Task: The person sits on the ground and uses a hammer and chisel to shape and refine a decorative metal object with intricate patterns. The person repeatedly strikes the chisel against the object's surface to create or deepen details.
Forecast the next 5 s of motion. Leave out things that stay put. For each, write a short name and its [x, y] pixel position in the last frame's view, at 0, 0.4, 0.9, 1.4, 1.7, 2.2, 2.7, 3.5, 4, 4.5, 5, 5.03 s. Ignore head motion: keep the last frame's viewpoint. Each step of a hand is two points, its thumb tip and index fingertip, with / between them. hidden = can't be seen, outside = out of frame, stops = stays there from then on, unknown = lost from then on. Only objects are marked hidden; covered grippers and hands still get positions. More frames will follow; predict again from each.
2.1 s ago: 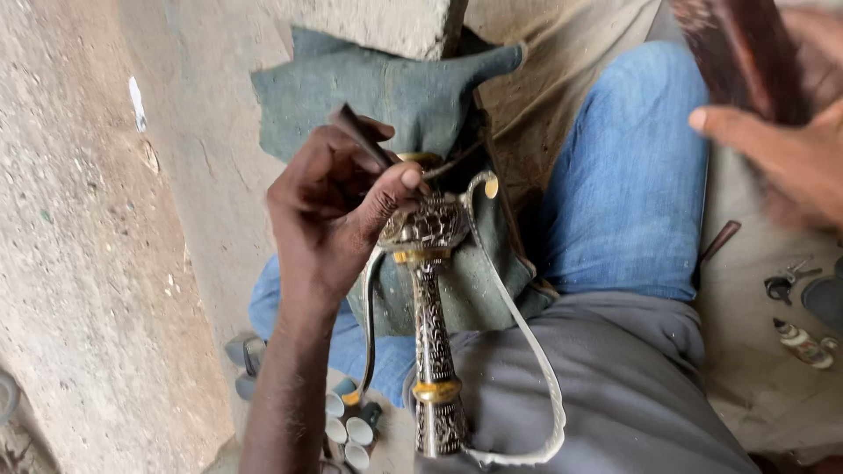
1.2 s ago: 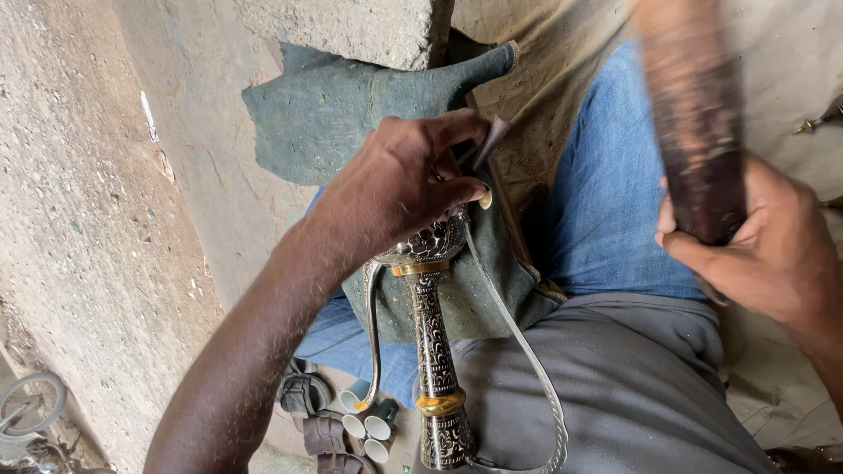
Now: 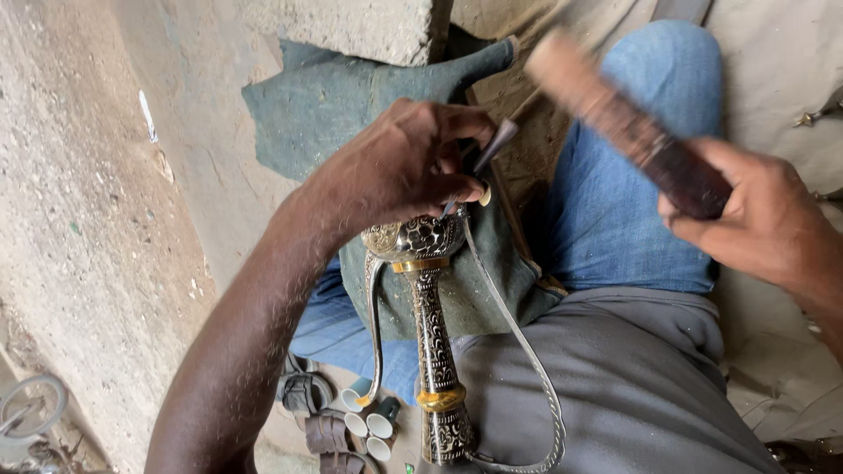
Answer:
wooden mallet stick: [635, 132] [748, 133] [687, 114] [625, 121] [604, 138] [598, 126] [603, 106] [630, 113] [666, 91] [655, 86] [770, 125] [767, 130]
small metal chisel: [479, 163] [475, 162] [446, 158] [448, 161] [449, 160] [450, 154] [452, 153] [462, 165] [458, 170] [466, 173] [349, 187] [357, 188]
left hand: [483, 198]/[495, 150] [476, 189]/[490, 133] [462, 195]/[439, 172] [461, 190]/[447, 153] [456, 193]/[446, 150] [456, 184]/[449, 137] [455, 185]/[451, 135] [468, 191]/[469, 139] [466, 200]/[452, 164] [469, 205]/[463, 169] [386, 204]/[358, 186] [396, 211]/[370, 194]
right hand: [626, 205]/[617, 156] [644, 170]/[660, 109] [666, 203]/[670, 169] [712, 191]/[699, 121] [694, 185]/[671, 132] [689, 181]/[678, 136] [676, 175]/[662, 123] [684, 192]/[672, 142] [674, 198]/[681, 160] [678, 182]/[675, 127] [695, 173]/[726, 103] [698, 171]/[733, 100]

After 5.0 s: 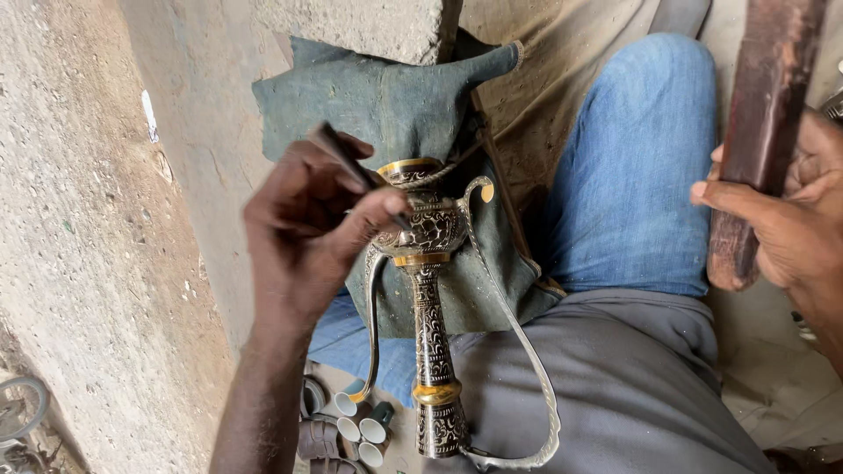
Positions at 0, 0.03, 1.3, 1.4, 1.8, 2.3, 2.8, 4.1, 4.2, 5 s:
wooden mallet stick: [764, 125] [761, 130] [543, 161] [539, 148] [564, 157] [567, 78] [540, 123] [549, 142] [608, 61] [643, 166]
small metal chisel: [362, 175] [369, 176] [408, 196] [411, 197] [412, 202] [413, 184] [416, 184] [425, 188] [420, 176] [283, 237]
left hand: [398, 192]/[370, 174] [406, 200]/[382, 183] [436, 213]/[415, 171] [438, 210]/[414, 168] [441, 203]/[413, 172] [440, 200]/[413, 165] [439, 200]/[417, 173] [438, 204]/[424, 170] [441, 199]/[426, 163] [303, 240]/[288, 226]
right hand: [691, 171]/[723, 104] [695, 168]/[729, 101] [694, 177]/[655, 109] [686, 167]/[648, 94] [699, 179]/[671, 107] [666, 162]/[671, 79] [660, 175]/[649, 94] [663, 173]/[649, 106] [681, 167]/[674, 90] [604, 212]/[613, 175]

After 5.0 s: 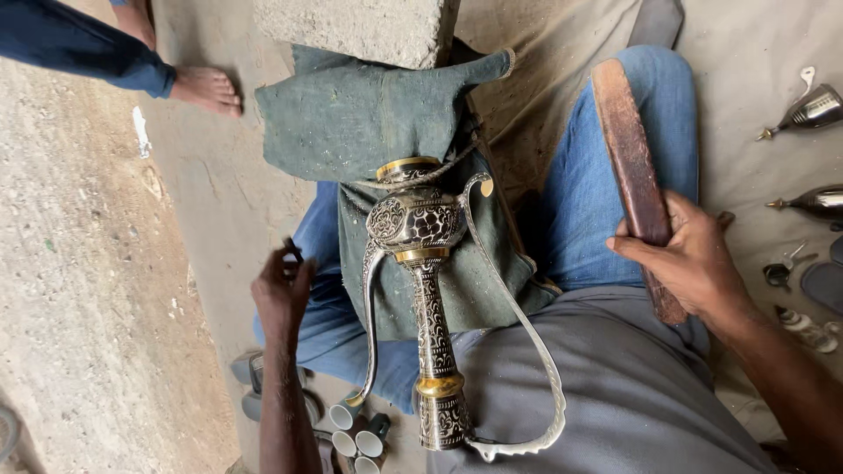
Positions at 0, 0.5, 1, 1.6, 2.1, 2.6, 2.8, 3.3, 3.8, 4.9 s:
wooden mallet stick: [636, 184] [646, 166] [664, 133] [736, 115] [802, 142] [791, 43] [678, 61] [607, 128] [612, 115] [691, 95]
small metal chisel: [292, 252] [337, 212] [465, 146] [484, 157] [435, 147] [431, 165] [449, 165] [447, 181] [454, 171] [468, 166]
left hand: [311, 255]/[297, 242] [359, 225]/[352, 221] [473, 171]/[471, 135] [483, 182]/[495, 142] [448, 175]/[440, 132] [459, 185]/[426, 167] [470, 187]/[442, 151] [475, 187]/[447, 156] [473, 192]/[449, 149] [476, 200]/[463, 151]
right hand: [601, 227]/[609, 193] [592, 196]/[606, 172] [633, 198]/[659, 132] [669, 194]/[692, 167] [730, 176]/[749, 147] [707, 215]/[733, 157] [727, 184]/[749, 116] [730, 162]/[727, 112] [717, 168]/[719, 119] [778, 171]/[790, 119]

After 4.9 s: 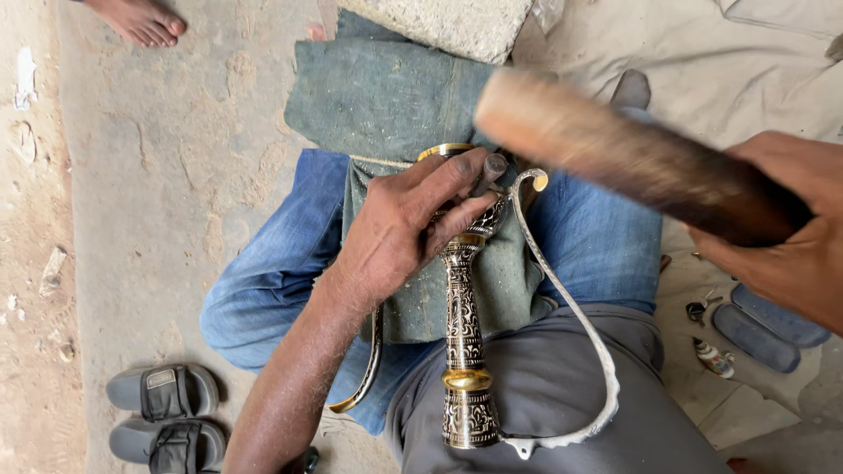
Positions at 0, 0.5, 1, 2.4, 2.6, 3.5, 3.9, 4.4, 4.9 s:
wooden mallet stick: [645, 161] [694, 124] [650, 190] [632, 232] [646, 231] [676, 246] [669, 247] [722, 243] [818, 228]
small metal chisel: [487, 174] [492, 176] [483, 187] [485, 206] [502, 204] [524, 209] [527, 214] [537, 215] [521, 201]
left hand: [487, 209]/[485, 159] [492, 209]/[493, 159] [493, 206]/[497, 160] [493, 227]/[501, 184] [495, 227]/[512, 179] [511, 232]/[541, 185] [513, 234]/[546, 195] [516, 238]/[548, 204] [507, 225]/[529, 178]
right hand: [702, 229]/[714, 191] [699, 238]/[712, 199] [700, 247]/[712, 206] [680, 289]/[704, 245] [686, 294]/[711, 250] [667, 296]/[707, 263] [685, 302]/[721, 274] [691, 295]/[720, 266] [693, 280]/[728, 271]

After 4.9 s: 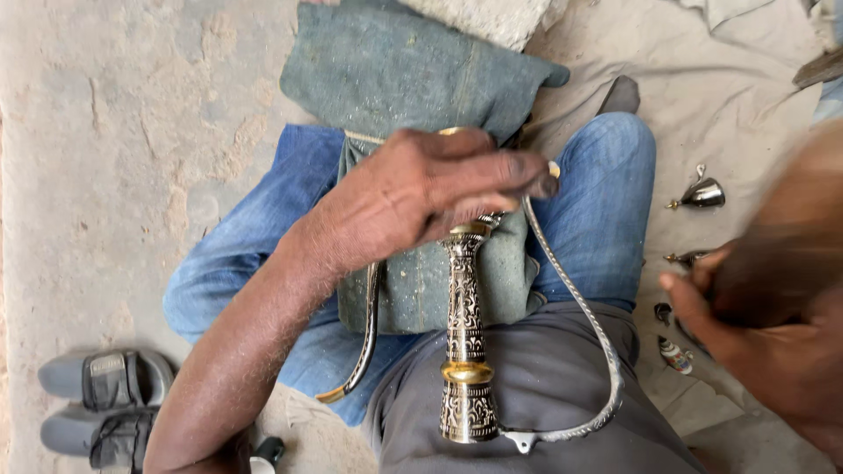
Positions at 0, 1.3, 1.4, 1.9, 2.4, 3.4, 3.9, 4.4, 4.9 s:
wooden mallet stick: [790, 237] [631, 234] [731, 204] [635, 219] [778, 245] [785, 180] [774, 113] [577, 140] [566, 122]
small metal chisel: [529, 190] [527, 190] [524, 177] [522, 185] [517, 196] [452, 154] [418, 176] [426, 176] [434, 176]
left hand: [513, 214]/[539, 167] [516, 213]/[546, 177] [518, 207]/[543, 162] [515, 208]/[537, 166] [499, 219]/[529, 173] [465, 191]/[463, 143] [451, 198]/[420, 165] [452, 202]/[436, 182] [456, 201]/[437, 173]
right hand: [673, 281]/[705, 273] [644, 291]/[673, 278] [655, 283]/[672, 268] [649, 280]/[674, 259] [685, 264]/[708, 260] [666, 260]/[700, 260] [666, 221]/[679, 185] [707, 149]/[659, 95] [722, 168]/[701, 108]

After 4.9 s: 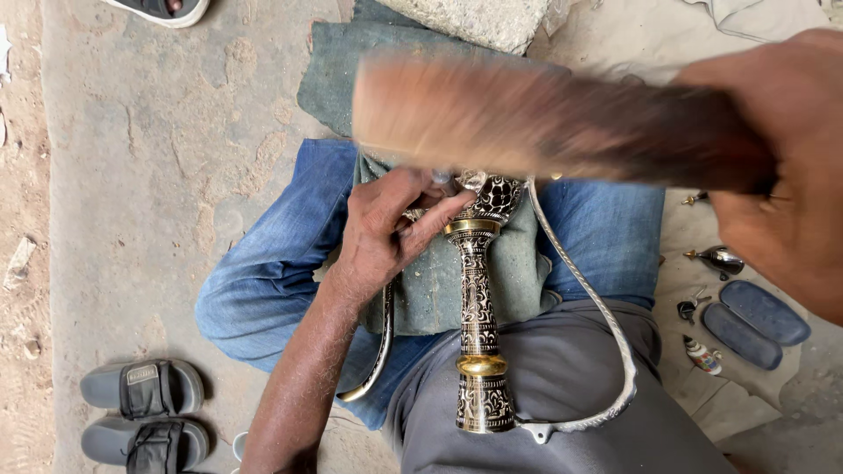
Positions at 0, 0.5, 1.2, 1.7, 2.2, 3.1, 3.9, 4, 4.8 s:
wooden mallet stick: [566, 125] [580, 124] [593, 162] [591, 152] [556, 151] [580, 150] [591, 169] [612, 158] [646, 155]
small metal chisel: [443, 183] [451, 181] [450, 185] [448, 188] [446, 191] [443, 196] [457, 200] [459, 201] [464, 199]
left hand: [465, 206]/[445, 180] [465, 205]/[450, 181] [468, 210]/[461, 181] [463, 213]/[454, 179] [452, 206]/[438, 181] [452, 216]/[447, 190] [455, 219]/[454, 195] [452, 216]/[453, 195] [460, 218]/[468, 187]
right hand: [724, 161]/[697, 103] [726, 168]/[688, 117] [747, 184]/[705, 128] [717, 177]/[683, 121] [715, 168]/[685, 113] [728, 186]/[692, 130] [725, 184]/[708, 148] [738, 185]/[716, 148] [744, 196]/[716, 146]

